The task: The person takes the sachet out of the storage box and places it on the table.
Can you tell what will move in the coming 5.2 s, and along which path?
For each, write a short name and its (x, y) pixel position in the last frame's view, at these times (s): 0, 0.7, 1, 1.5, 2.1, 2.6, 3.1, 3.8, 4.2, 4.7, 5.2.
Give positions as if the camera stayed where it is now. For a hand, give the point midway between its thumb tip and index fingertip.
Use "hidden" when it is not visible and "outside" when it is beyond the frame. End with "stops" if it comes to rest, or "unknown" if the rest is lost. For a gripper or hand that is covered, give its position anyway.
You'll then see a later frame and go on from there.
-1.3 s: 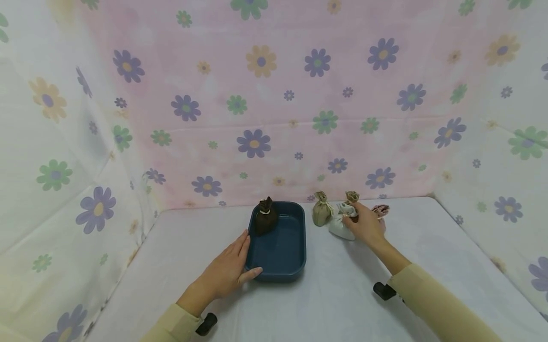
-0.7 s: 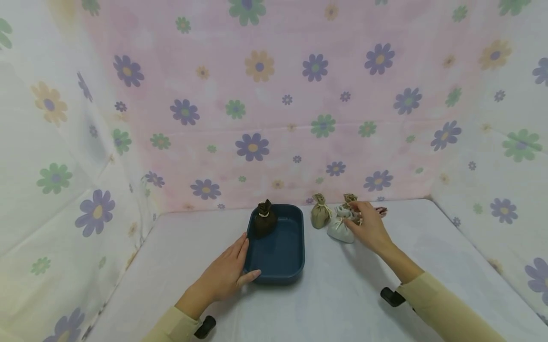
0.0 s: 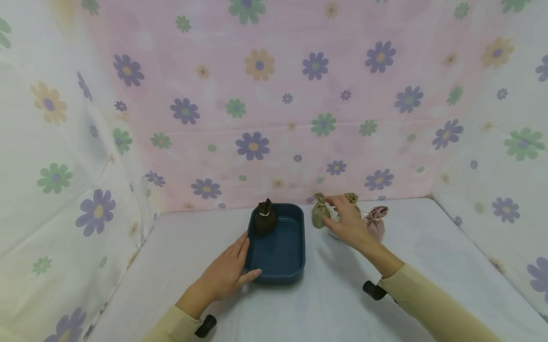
dark brown drawstring sachet: (265, 219) (265, 219) (265, 219) (265, 219) (264, 219) (264, 220) (265, 222) (279, 214) (301, 218) (335, 224) (348, 238)
right hand: (316, 208) (287, 211) (280, 212) (269, 211) (265, 212) (262, 212) (262, 217) (277, 209) (300, 212) (335, 219) (345, 234)

